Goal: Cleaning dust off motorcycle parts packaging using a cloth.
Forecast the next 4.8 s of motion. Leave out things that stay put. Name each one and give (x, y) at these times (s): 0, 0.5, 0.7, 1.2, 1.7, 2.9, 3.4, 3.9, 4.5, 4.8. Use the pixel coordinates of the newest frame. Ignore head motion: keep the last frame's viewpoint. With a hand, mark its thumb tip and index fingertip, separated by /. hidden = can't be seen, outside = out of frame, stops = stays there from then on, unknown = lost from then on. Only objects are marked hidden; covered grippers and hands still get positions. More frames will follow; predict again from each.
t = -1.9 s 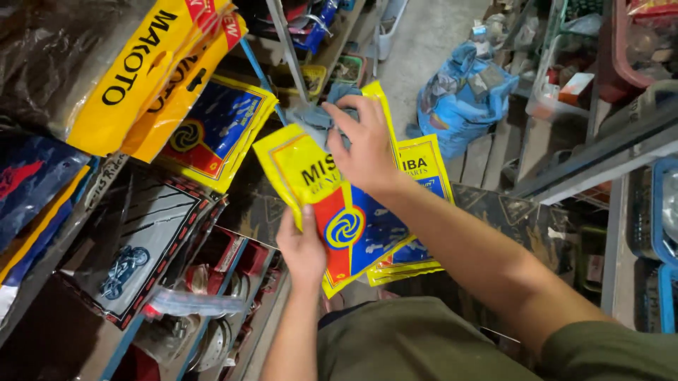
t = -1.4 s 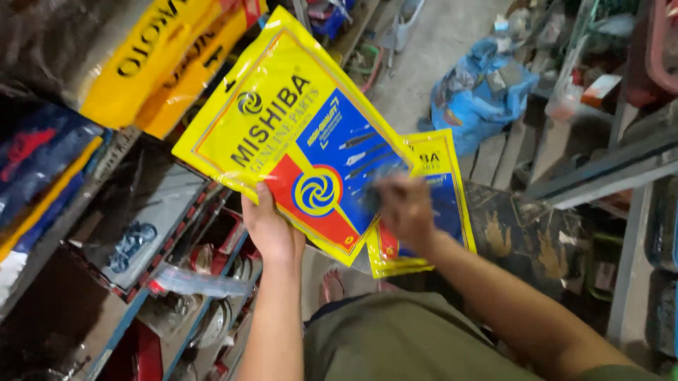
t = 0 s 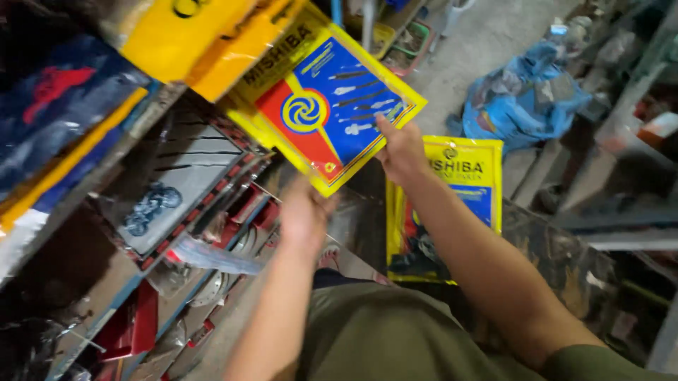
dark grey cloth: (418, 257) (418, 257) (418, 257) (418, 257) (412, 238) (439, 176) (437, 167) (429, 172) (417, 191) (408, 171)
yellow Mishiba parts packet: (318, 97) (297, 79) (298, 82) (301, 93) (266, 78) stops
yellow Mishiba parts packet: (450, 206) (450, 206) (450, 206) (450, 206) (450, 206) (434, 211) stops
left hand: (310, 170)/(318, 167) (273, 140)/(286, 138) (275, 141)/(283, 143) (269, 137)/(277, 135) (379, 211)/(369, 195) (401, 243)/(401, 218) (398, 244)/(399, 219) (401, 247)/(402, 221) (405, 244)/(400, 221) (406, 244)/(402, 217)
right hand: (380, 118)/(381, 119) (348, 65)/(348, 68) (340, 75)/(348, 82) (338, 78)/(343, 86) (422, 218)/(430, 206) (414, 174)/(428, 155) (417, 159)/(423, 143) (414, 169)/(422, 153) (408, 197)/(408, 183) (385, 176)/(392, 165)

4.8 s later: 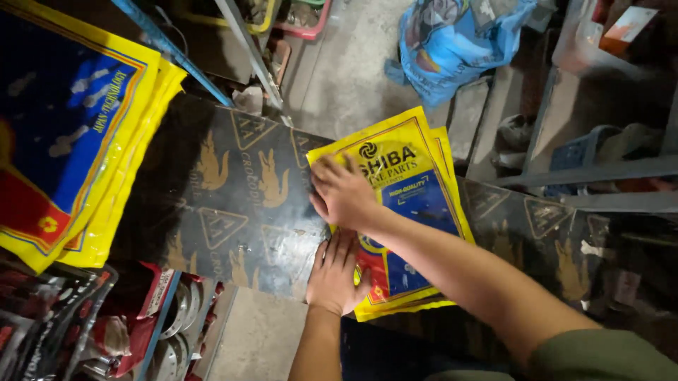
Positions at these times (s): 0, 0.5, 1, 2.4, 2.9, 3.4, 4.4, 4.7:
dark grey cloth: (323, 197) (379, 203) (401, 266) (346, 200) (365, 165) (405, 159) (389, 294) (405, 285)
yellow Mishiba parts packet: (390, 210) (395, 210) (409, 204) (392, 210) (401, 205) (407, 201) (421, 216) (427, 228)
right hand: (310, 195)/(315, 175) (367, 199)/(378, 163) (383, 274)/(386, 233) (350, 179)/(359, 148) (364, 154)/(381, 122) (388, 152)/(406, 119) (376, 288)/(377, 258) (395, 260)/(424, 234)

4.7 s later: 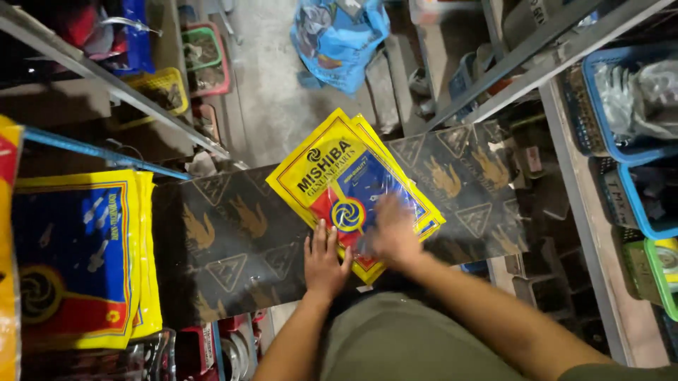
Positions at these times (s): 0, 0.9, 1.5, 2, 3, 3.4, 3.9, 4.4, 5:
dark grey cloth: (371, 239) (371, 263) (380, 212) (369, 200) (373, 244) (355, 182) (348, 219) (345, 223) (310, 205)
left hand: (349, 248)/(335, 227) (349, 250)/(334, 230) (348, 252)/(333, 231) (348, 251)/(332, 231) (345, 241)/(318, 220) (346, 253)/(320, 231) stops
right hand: (370, 229)/(380, 201) (378, 265)/(370, 261) (393, 207)/(385, 206) (381, 195)/(378, 193) (387, 237)/(383, 236) (370, 177)/(362, 173) (367, 215)/(358, 216) (355, 218)/(353, 218) (325, 197)/(308, 188)

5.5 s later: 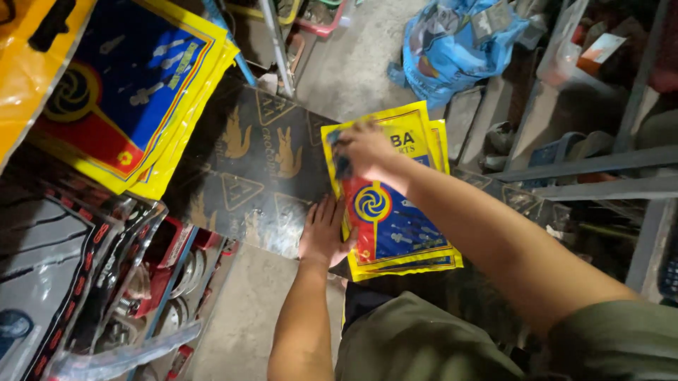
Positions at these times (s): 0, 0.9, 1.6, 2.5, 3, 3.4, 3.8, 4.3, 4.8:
dark grey cloth: (342, 156) (410, 215) (405, 227) (344, 145) (354, 138) (357, 162) (362, 158) (357, 141) (415, 152)
right hand: (348, 159)/(338, 153) (415, 225)/(411, 215) (417, 229)/(417, 223) (350, 154)/(349, 142) (364, 141)/(365, 131) (360, 170)/(360, 160) (371, 173)/(371, 156) (364, 155)/(362, 135) (411, 168)/(417, 145)

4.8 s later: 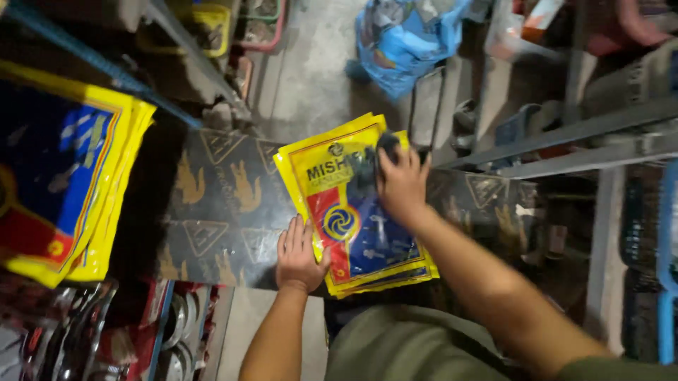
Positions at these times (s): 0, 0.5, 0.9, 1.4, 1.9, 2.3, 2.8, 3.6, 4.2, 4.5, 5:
dark grey cloth: (379, 161) (367, 212) (350, 243) (336, 223) (307, 177) (378, 154) (380, 189) (351, 152) (375, 197) (347, 234) (362, 238)
right hand: (378, 177)/(380, 153) (373, 215)/(370, 201) (362, 248)/(349, 236) (348, 233)/(335, 218) (318, 174)/(310, 167) (383, 161)/(384, 139) (393, 202)/(383, 177) (362, 166)/(354, 139) (382, 212)/(375, 192) (360, 241)/(351, 225) (371, 236)/(362, 226)

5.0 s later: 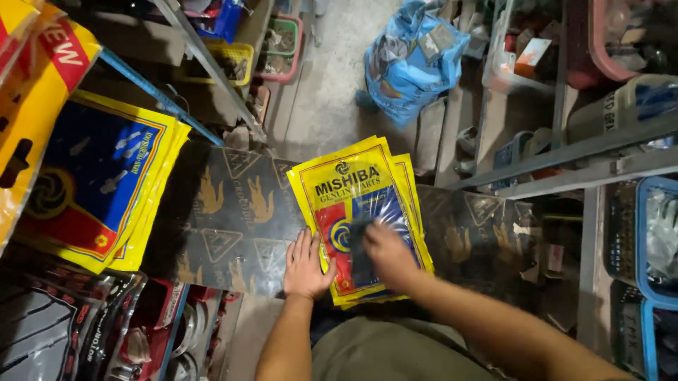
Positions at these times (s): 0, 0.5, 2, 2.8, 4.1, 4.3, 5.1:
dark grey cloth: (361, 249) (364, 248) (351, 264) (349, 253) (373, 175) (324, 202) (365, 196)
right hand: (369, 247)/(361, 239) (374, 246)/(367, 236) (367, 271)/(357, 259) (363, 268)/(354, 255) (388, 191)/(378, 173) (340, 219)/(325, 201) (378, 214)/(369, 200)

